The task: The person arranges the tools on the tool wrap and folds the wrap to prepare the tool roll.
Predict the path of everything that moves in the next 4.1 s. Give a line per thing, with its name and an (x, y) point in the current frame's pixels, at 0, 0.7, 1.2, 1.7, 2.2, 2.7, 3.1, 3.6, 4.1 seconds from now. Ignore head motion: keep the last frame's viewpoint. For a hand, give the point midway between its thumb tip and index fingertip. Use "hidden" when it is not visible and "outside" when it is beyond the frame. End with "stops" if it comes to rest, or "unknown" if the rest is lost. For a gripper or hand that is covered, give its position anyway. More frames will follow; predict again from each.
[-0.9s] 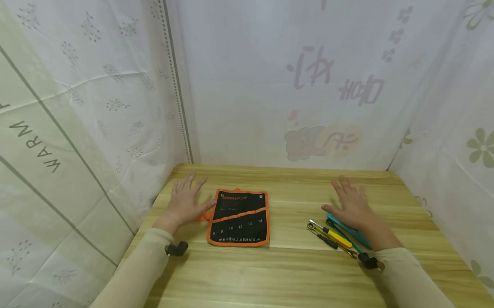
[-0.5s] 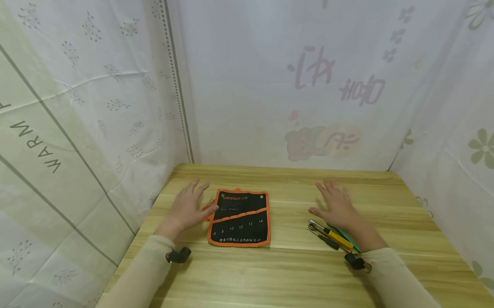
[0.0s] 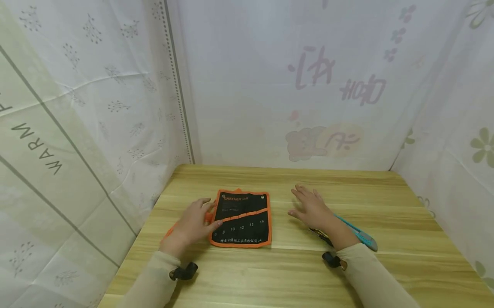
left hand: (212, 214) (216, 231) (217, 243) (217, 243) (216, 232) (217, 223) unknown
right hand: (285, 202) (269, 205) (263, 207) (263, 211) (271, 220) (275, 231) (275, 236) (268, 225) (264, 209)

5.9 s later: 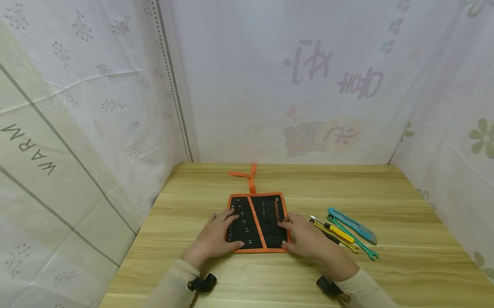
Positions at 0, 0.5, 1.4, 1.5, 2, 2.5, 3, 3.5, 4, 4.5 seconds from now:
blue utility knife: (352, 225) (352, 225) (352, 225) (352, 225) (352, 225) (352, 225) (353, 221) (350, 221) (348, 218) (330, 213)
left hand: (235, 230) (235, 230) (253, 247) stops
right hand: (273, 237) (274, 237) (297, 217) (301, 216) (328, 212) (348, 213) (353, 226) (354, 231) (351, 227) (331, 223)

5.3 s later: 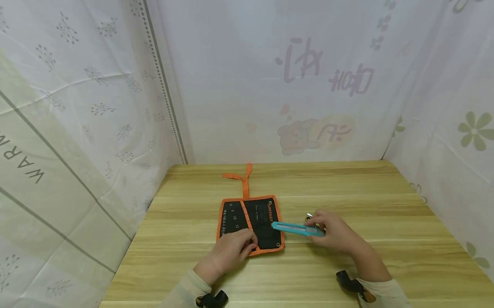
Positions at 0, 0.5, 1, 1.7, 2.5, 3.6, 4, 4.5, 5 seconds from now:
blue utility knife: (299, 229) (290, 239) (283, 244) (279, 248) (276, 248) (269, 249) stops
right hand: (301, 234) (291, 240) (283, 246) (275, 251) (284, 251) (270, 252) (266, 253) stops

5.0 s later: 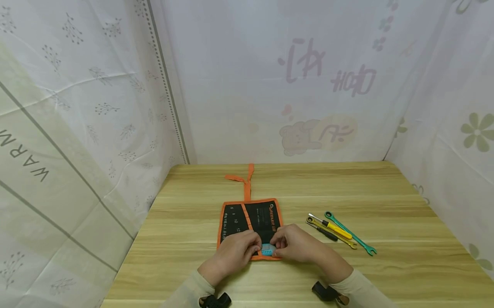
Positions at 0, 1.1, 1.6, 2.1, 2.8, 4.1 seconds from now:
left hand: (254, 250) (251, 242) (247, 240) (244, 238) stops
right hand: (266, 253) (291, 231) (315, 221) (341, 215) (345, 227) (347, 233)

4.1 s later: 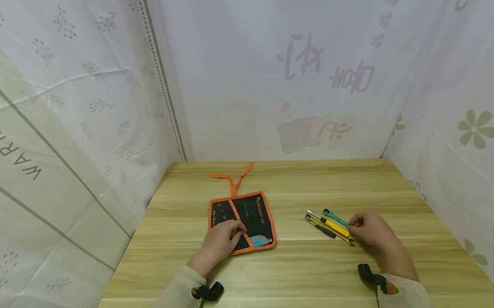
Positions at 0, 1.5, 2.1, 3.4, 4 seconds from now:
black tool wrap with orange trim: (242, 222) (239, 222) (242, 224) (251, 231) (251, 231)
green combination wrench: (346, 225) (345, 219) (338, 213) (297, 227) (285, 233)
left hand: (239, 235) (236, 235) (238, 235) (248, 242) (249, 241)
right hand: (345, 230) (342, 221) (336, 217) (297, 231) (286, 236)

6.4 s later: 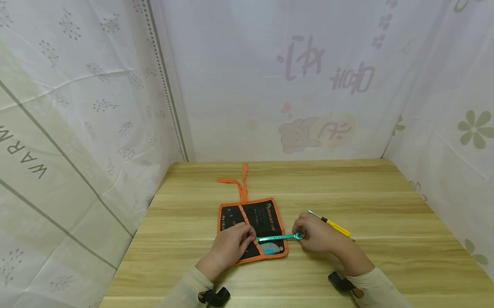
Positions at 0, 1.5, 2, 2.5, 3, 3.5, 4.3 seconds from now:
green combination wrench: (278, 238) (268, 239) stops
right hand: (292, 240) (274, 240) (270, 240) (265, 240) (264, 242) (266, 239) (286, 232)

